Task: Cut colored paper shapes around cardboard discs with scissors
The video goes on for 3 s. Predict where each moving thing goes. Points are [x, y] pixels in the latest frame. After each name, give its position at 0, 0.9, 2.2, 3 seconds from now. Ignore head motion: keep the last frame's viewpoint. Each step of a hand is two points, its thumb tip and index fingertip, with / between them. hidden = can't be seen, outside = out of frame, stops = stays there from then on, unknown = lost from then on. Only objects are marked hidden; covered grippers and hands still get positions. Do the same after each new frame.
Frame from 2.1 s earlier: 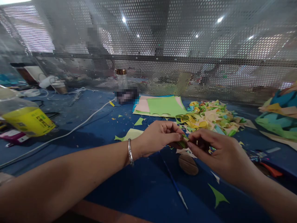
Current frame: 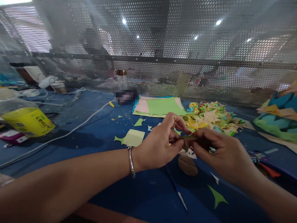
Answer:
small green paper-covered disc: [187, 140] [182, 139] [187, 140] [175, 134]
left hand: [187, 147]/[182, 131] [183, 143]/[177, 133] [189, 144]/[182, 133] [175, 133]/[172, 129]
right hand: [193, 142]/[190, 144] [192, 139]/[189, 143] [195, 138]/[194, 144] [194, 137]/[196, 140]

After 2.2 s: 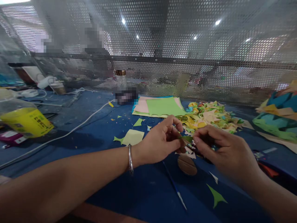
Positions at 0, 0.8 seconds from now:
small green paper-covered disc: [187, 140] [174, 134]
left hand: [188, 144]/[181, 133] [175, 133]/[171, 129]

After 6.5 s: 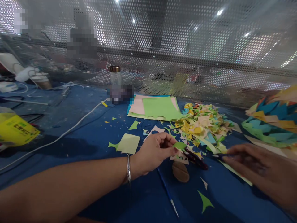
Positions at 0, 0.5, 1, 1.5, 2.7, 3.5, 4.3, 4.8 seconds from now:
left hand: [183, 154]/[175, 146] [182, 155]/[177, 147] [182, 154]/[179, 144] [177, 149]/[176, 142] [177, 144]/[174, 138] [182, 147]/[181, 144] [179, 149]/[175, 137] [181, 149]/[176, 141]

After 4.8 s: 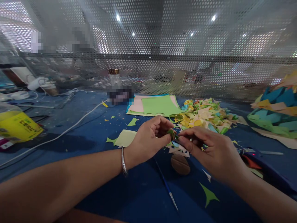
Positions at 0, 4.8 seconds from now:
small green paper-covered disc: [173, 134] [182, 147]
left hand: [176, 137]/[172, 130] [178, 145]/[174, 144]

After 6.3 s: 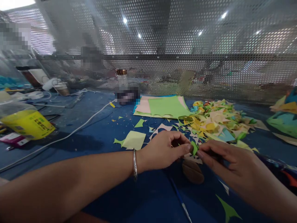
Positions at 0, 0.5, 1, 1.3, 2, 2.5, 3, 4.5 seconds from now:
small green paper-covered disc: [194, 148] [193, 143] [194, 143] [189, 153] [179, 149] [179, 149] [179, 149] hidden
dark-handled scissors: [192, 146] [192, 146] [192, 146] [192, 146] [192, 146] [192, 146] [192, 146] [204, 147]
large brown cardboard disc: [193, 172] [193, 172] [193, 172] [193, 172] [193, 171] [185, 182] stops
pale yellow paper square: [134, 141] [134, 141] [134, 141] [134, 141] [134, 143] [138, 144] [138, 144] [186, 151]
left hand: [196, 150]/[190, 152] [195, 145]/[187, 148] [191, 136]/[185, 142] [167, 126]/[169, 127] [141, 135]/[142, 136] [141, 135]/[140, 136] [145, 127]/[145, 130] [191, 152]/[182, 150]
right hand: [198, 154]/[199, 161] [195, 150]/[196, 157] [196, 150]/[199, 157] [191, 155]/[197, 166] [191, 158]/[194, 167] [188, 169]/[190, 179] [192, 160]/[193, 169] [208, 151]/[213, 158]

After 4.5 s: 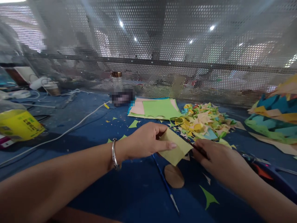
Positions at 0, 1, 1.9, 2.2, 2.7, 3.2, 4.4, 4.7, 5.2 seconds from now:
dark-handled scissors: [192, 145] [187, 140] [186, 142] [186, 142] [186, 143] stops
pale yellow paper square: [174, 147] [167, 138] [168, 139] [168, 140] [169, 142] [170, 144] [171, 148] [171, 150] [173, 147]
left hand: [178, 148]/[171, 147] [179, 138]/[170, 133] [186, 139]/[171, 134] [187, 139]/[171, 134] [186, 140]/[172, 137] [187, 142]/[173, 139] [191, 152]/[176, 144] [192, 156]/[177, 146] [187, 148]/[179, 148]
right hand: [195, 149]/[199, 155] [187, 145]/[184, 142] [186, 149]/[185, 151] [187, 150]/[186, 153] [187, 149]/[188, 155] [187, 149]/[189, 158] stops

